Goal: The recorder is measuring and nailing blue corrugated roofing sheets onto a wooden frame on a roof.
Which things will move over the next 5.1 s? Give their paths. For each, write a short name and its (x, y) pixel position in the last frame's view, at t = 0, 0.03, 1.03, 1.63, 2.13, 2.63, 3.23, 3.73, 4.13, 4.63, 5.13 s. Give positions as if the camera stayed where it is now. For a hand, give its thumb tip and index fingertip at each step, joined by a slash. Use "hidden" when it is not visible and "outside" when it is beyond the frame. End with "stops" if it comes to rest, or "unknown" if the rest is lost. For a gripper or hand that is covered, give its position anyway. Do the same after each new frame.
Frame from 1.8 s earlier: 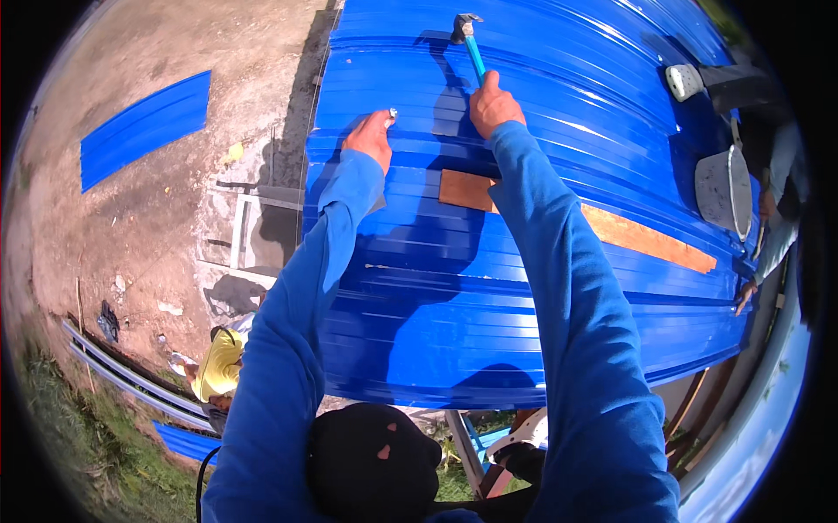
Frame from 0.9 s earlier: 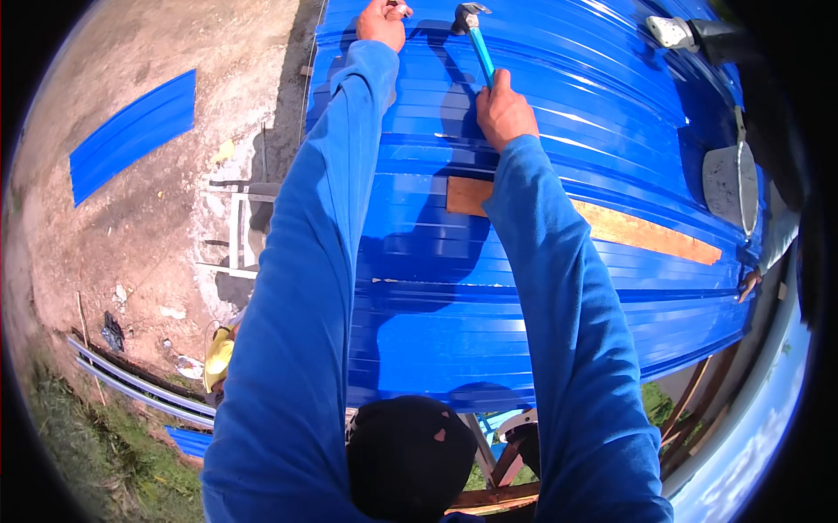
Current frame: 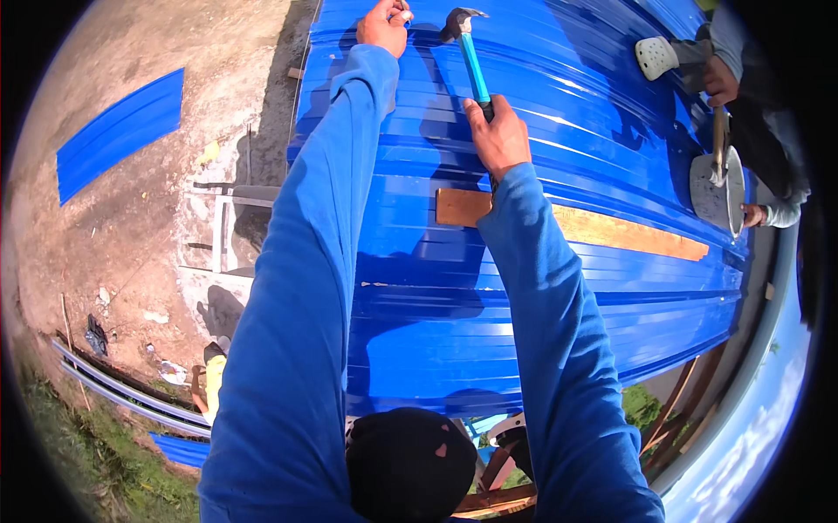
claw hammer with turquoise handle: (482, 97) (480, 96) (427, 60) (457, 56) (460, 52) (442, 49) (459, 52) (449, 69) (447, 67) (452, 48) (461, 36)
silver roofing nail: (407, 16) (406, 15) (384, 17) (408, 4) (410, 10) (391, 5) (408, 9) stops
left hand: (398, 19)/(396, 12) (404, 21)/(402, 16) (379, 22)/(373, 15) (407, 19)/(407, 16) (411, 14)/(411, 10) (368, 27)/(370, 18) (397, 20)/(397, 14) (404, 20)/(402, 17) stops
right hand: (464, 100)/(482, 109) (465, 100)/(482, 109) (414, 76)/(438, 74) (439, 66)/(457, 62) (446, 60)/(465, 64) (429, 62)/(449, 64) (436, 60)/(457, 59) (440, 82)/(458, 83) (438, 73)/(456, 75) (437, 59)/(458, 60) (442, 52)/(467, 56)

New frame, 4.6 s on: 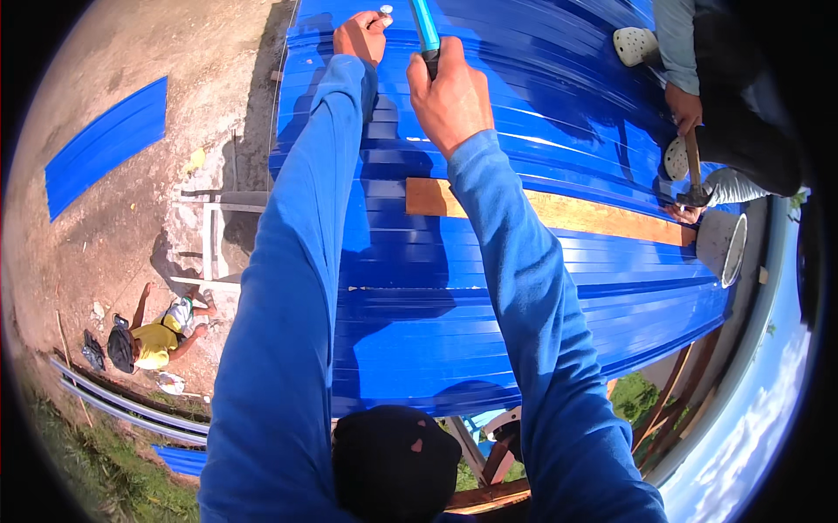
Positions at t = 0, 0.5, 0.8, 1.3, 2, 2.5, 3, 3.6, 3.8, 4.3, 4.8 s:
claw hammer with turquoise handle: (429, 48) (437, 36) (421, 48) (440, 93) (451, 91) (424, 69) (452, 55) (432, 70) (439, 57) (420, 59) (415, 59)
left hand: (378, 19)/(374, 18) (383, 19)/(380, 15) (371, 23)/(366, 20) (383, 24)/(378, 18) (360, 44)/(355, 15) (362, 48)/(351, 17) (357, 46)/(347, 16) (364, 45)/(355, 15) (359, 46)/(349, 15) (351, 51)/(345, 20) unknown
right hand: (414, 60)/(435, 60) (418, 54)/(444, 55) (404, 62)/(430, 63) (425, 110)/(444, 112) (438, 103)/(456, 88) (409, 87)/(430, 87) (432, 75)/(451, 83) (419, 81)/(438, 89) (421, 74)/(438, 86) (406, 66)/(425, 74) (403, 71)/(420, 81)

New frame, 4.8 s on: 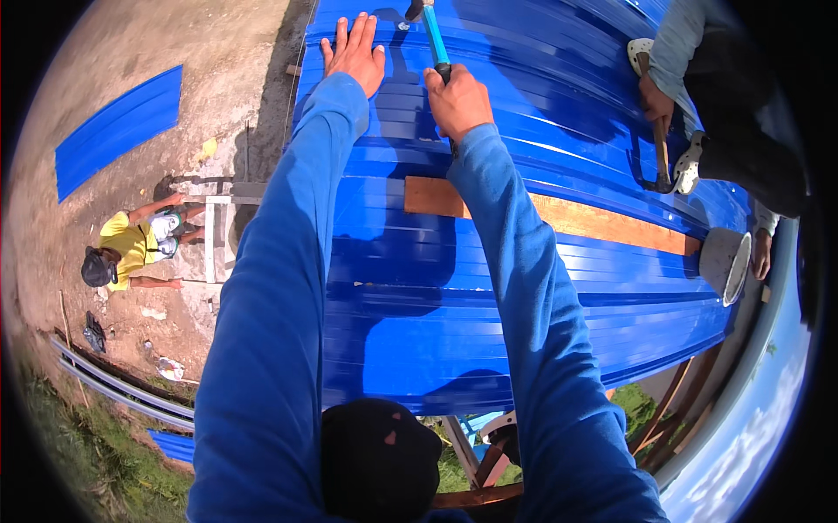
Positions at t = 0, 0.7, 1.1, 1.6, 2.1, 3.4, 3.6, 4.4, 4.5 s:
claw hammer with turquoise handle: (441, 63) (455, 82) (510, 292) (505, 298) (501, 293) (470, 276) (464, 277) (461, 274) (458, 273)
right hand: (428, 73)/(444, 84) (441, 95)/(462, 104) (503, 304)/(523, 295) (491, 311)/(517, 301) (489, 307)/(513, 296) (462, 283)/(485, 275) (457, 281)/(479, 277) stops

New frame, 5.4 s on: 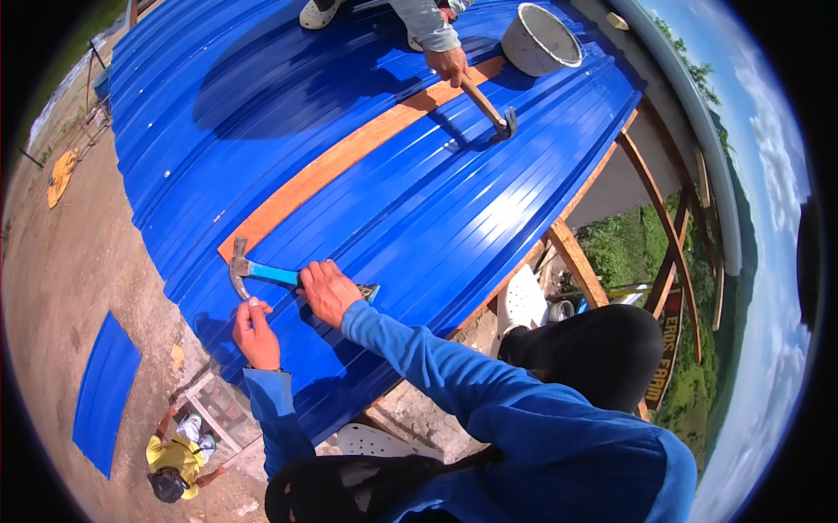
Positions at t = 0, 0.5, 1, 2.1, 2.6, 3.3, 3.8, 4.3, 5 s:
claw hammer with turquoise handle: (296, 278) (297, 278) (298, 280) (298, 280) (298, 280) (298, 280) (298, 280) (298, 280) (321, 273)
white plastic bucket: (541, 42) (541, 42) (541, 42) (547, 76) (556, 148) (558, 149) (547, 159) stops
silver roofing nail: hidden hidden hidden hidden hidden hidden (308, 305) (249, 295) (182, 242)
left hand: (251, 301)/(263, 308) (266, 307)/(269, 303) (264, 312)/(263, 305) (258, 314)/(259, 309) (270, 313)/(271, 305) (279, 307)/(278, 302) (343, 275)/(339, 260) (276, 289)/(271, 280) (201, 228)/(198, 226)
right hand: (304, 292)/(312, 278) (304, 289)/(309, 270) (529, 82)/(540, 71) (540, 75)/(550, 66) (530, 138)/(543, 147) (561, 140)/(564, 140) (445, 182)/(436, 169) (304, 291)/(296, 261) (316, 300)/(330, 287)

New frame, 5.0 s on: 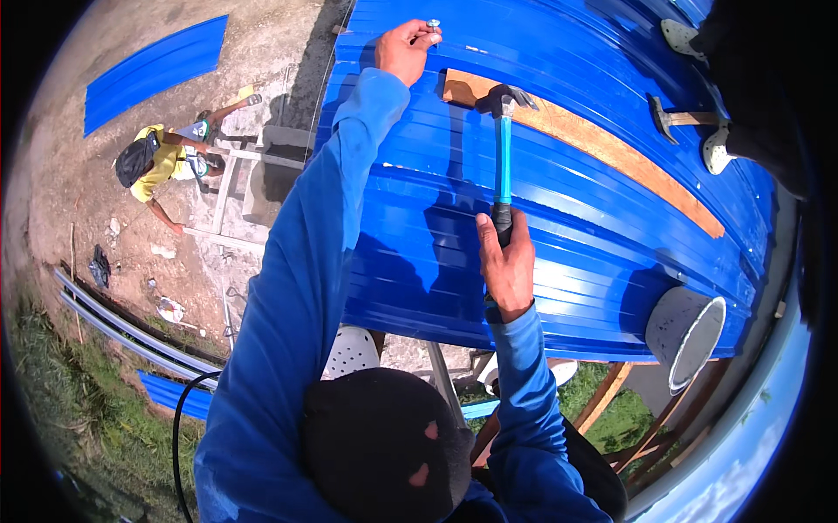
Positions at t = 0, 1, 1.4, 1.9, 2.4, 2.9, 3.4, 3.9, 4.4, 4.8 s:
claw hammer with turquoise handle: (503, 201) (478, 116) (477, 119) (480, 115) (482, 97) (479, 121) (500, 146) (535, 210) stops
silver roofing nail: (433, 26) (437, 45) (441, 38) (441, 49) stops
left hand: (437, 36)/(437, 31) (439, 42)/(435, 36) (439, 47)/(433, 39) (429, 56)/(420, 34) (408, 62)/(412, 40) (411, 60)/(414, 37) (411, 64)/(421, 37) (447, 103)/(449, 69) (438, 141)/(435, 105) (445, 139)/(439, 105)
right hand: (482, 219)/(494, 219) (460, 125)/(482, 129) (463, 135)/(481, 141) (464, 133)/(484, 138) (464, 112)/(484, 120) (461, 127)/(481, 131) (488, 167)/(510, 161) (725, 301)/(725, 304) (693, 310)/(691, 314) (685, 296)/(683, 300)

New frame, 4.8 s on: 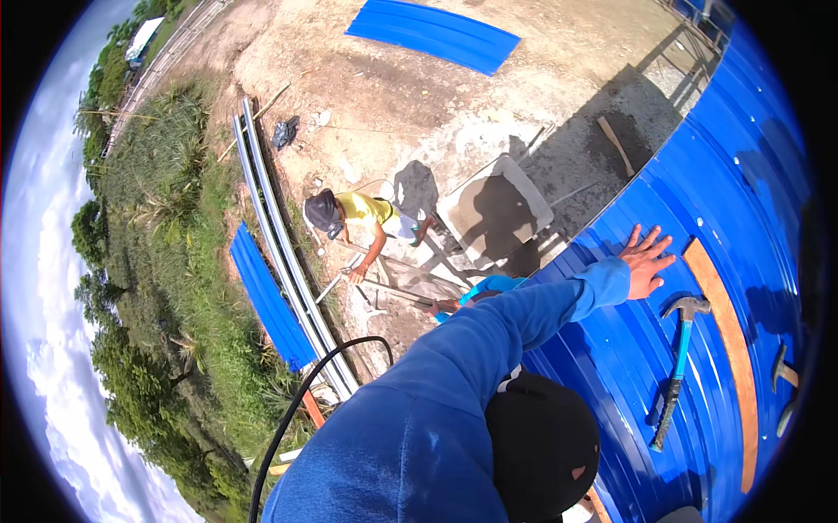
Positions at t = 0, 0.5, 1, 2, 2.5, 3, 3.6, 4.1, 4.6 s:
claw hammer with turquoise handle: (678, 374) (678, 374) (678, 374) (678, 374) (672, 375) (652, 387) (618, 390) (617, 398) (613, 398)
silver roofing nail: hidden hidden hidden (665, 354) (635, 279) (633, 284) (632, 289) (631, 294) (628, 296)
left hand: (660, 285)/(672, 259) (653, 277)/(665, 252) (649, 266)/(659, 249) (663, 365)/(671, 360) (633, 284)/(637, 279) (629, 289)/(633, 284) (624, 291)/(630, 289) stops
right hand: outside outside outside (671, 371)/(663, 371) (658, 380)/(684, 378) (644, 379)/(643, 377) (609, 385)/(620, 384) (608, 390)/(616, 391) (606, 387)/(616, 389)

